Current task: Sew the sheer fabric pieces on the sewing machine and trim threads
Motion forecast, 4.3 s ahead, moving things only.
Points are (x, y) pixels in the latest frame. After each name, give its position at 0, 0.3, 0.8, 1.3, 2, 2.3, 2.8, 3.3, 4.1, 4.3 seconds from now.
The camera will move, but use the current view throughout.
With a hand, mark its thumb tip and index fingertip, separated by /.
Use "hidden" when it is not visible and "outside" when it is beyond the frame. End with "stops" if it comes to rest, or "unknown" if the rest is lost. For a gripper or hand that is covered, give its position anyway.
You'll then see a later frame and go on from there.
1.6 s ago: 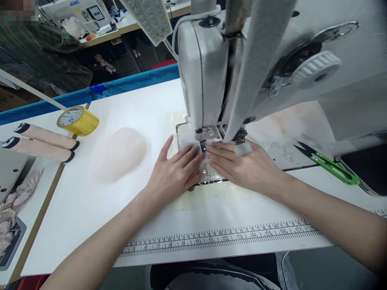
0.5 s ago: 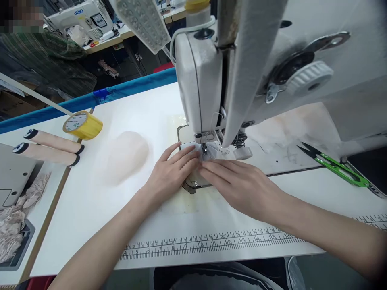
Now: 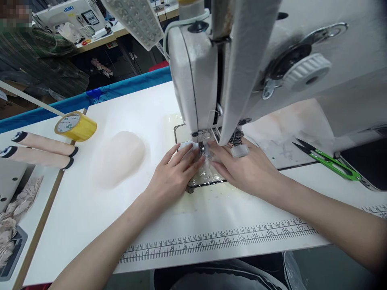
right hand: (214, 157)/(212, 151) (213, 158)/(209, 156) (214, 157)/(212, 156) (218, 161)/(210, 161) (217, 163)/(212, 168) (216, 163)/(211, 166) (219, 157)/(209, 160) (214, 164)/(211, 164) (213, 165)/(210, 163) (211, 164)/(210, 161)

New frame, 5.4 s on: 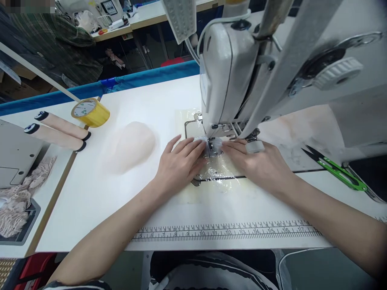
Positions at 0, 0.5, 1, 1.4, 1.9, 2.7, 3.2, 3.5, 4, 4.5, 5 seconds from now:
sheer pale pink fabric piece: (213, 150) (206, 174) (168, 232) (115, 168) (132, 145) (126, 147) hidden hidden hidden hidden hidden
sheer pale pink fabric piece: hidden hidden hidden hidden hidden hidden hidden hidden (269, 133) (287, 135) (303, 203)
left hand: (205, 160)/(209, 143) (200, 191)/(191, 192) (161, 236)/(174, 209) (99, 149)/(110, 151) (118, 130)/(121, 130) (114, 138)/(106, 117) (172, 171)/(185, 156) (225, 199)/(243, 188) (270, 186)/(276, 168) (286, 153)/(281, 128) (285, 158)/(270, 175)
right hand: (237, 152)/(221, 148) (217, 183)/(213, 181) (172, 217)/(160, 223) (125, 160)/(116, 145) (145, 127)/(135, 123) (179, 162)/(165, 161) (304, 123)/(287, 117) (279, 133)/(267, 132) (287, 130)/(278, 132) (312, 124)/(294, 125) (291, 184)/(332, 206)

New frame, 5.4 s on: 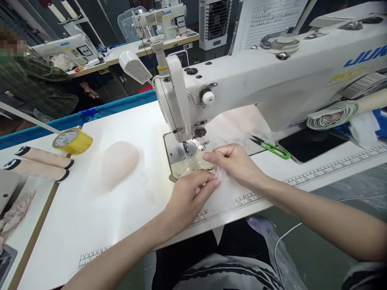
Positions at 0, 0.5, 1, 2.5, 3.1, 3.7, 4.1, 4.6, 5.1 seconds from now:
sheer pale pink fabric piece: (220, 193) (183, 193) (193, 188) (192, 181) (192, 182) (191, 181) (192, 181) stops
left hand: (217, 177)/(214, 191) (175, 167)/(182, 192) (194, 172)/(187, 175) (185, 168)/(189, 165) (186, 168)/(185, 170) (185, 167)/(186, 167) (184, 167)/(187, 164) (186, 168)/(188, 166) (188, 169)/(189, 162)
right hand: (199, 158)/(231, 167) (194, 181)/(198, 183) (193, 171)/(194, 175) (195, 166)/(191, 165) (196, 166)/(191, 165) (195, 166)/(189, 162) (196, 167)/(189, 164) (197, 168)/(191, 166) (201, 174)/(194, 178)

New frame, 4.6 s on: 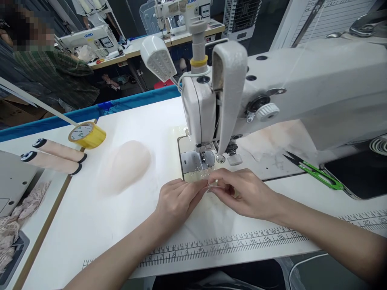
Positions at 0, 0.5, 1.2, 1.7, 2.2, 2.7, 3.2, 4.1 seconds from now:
sheer pale pink fabric piece: (212, 205) (212, 210) (209, 200) (216, 193) (213, 190) (212, 188) (214, 185) (209, 189)
left hand: (204, 186)/(207, 184) (206, 188)/(209, 180) (204, 185)/(200, 180) (212, 194)/(213, 179) (211, 187)/(211, 170) (212, 184)/(209, 166) (212, 183)/(208, 165) (194, 199)/(195, 202)
right hand: (216, 188)/(210, 185) (222, 197)/(214, 201) (210, 177)/(211, 182) (212, 166)/(212, 167) (214, 170)/(214, 168) (214, 168)/(213, 163) (214, 166)/(222, 171) (224, 185)/(225, 192)

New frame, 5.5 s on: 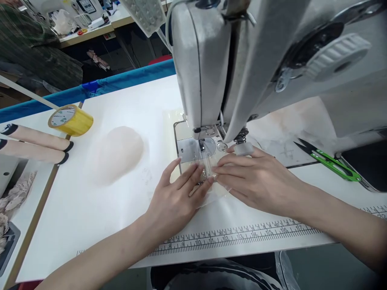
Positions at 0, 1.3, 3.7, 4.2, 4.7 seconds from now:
sheer pale pink fabric piece: (210, 174) (206, 169) (205, 161) (199, 160) (204, 159)
left hand: (203, 190)/(213, 178) (200, 171)/(208, 160) (195, 162)/(204, 153) (191, 164)/(196, 159) (191, 160)/(207, 156)
right hand: (223, 175)/(220, 182) (218, 160)/(212, 163) unknown

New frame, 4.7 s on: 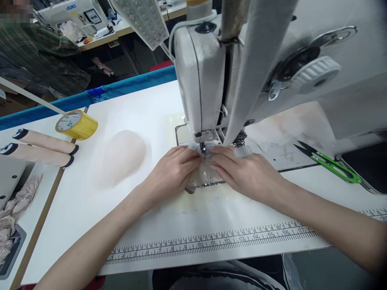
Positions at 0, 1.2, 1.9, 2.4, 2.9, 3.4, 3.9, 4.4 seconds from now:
left hand: (193, 163)/(208, 158) (209, 177)/(210, 161) (206, 190)/(207, 178) (200, 182)/(203, 182) (200, 175)/(202, 176) (202, 179)/(204, 177) (198, 176)/(210, 164) (200, 176)/(209, 163)
right hand: (216, 163)/(213, 159) (215, 160)/(213, 153) (218, 191)/(217, 176) (221, 199)/(216, 173) (221, 193)/(217, 173) (221, 170)/(216, 176) (223, 172)/(218, 181) (224, 172)/(219, 182)

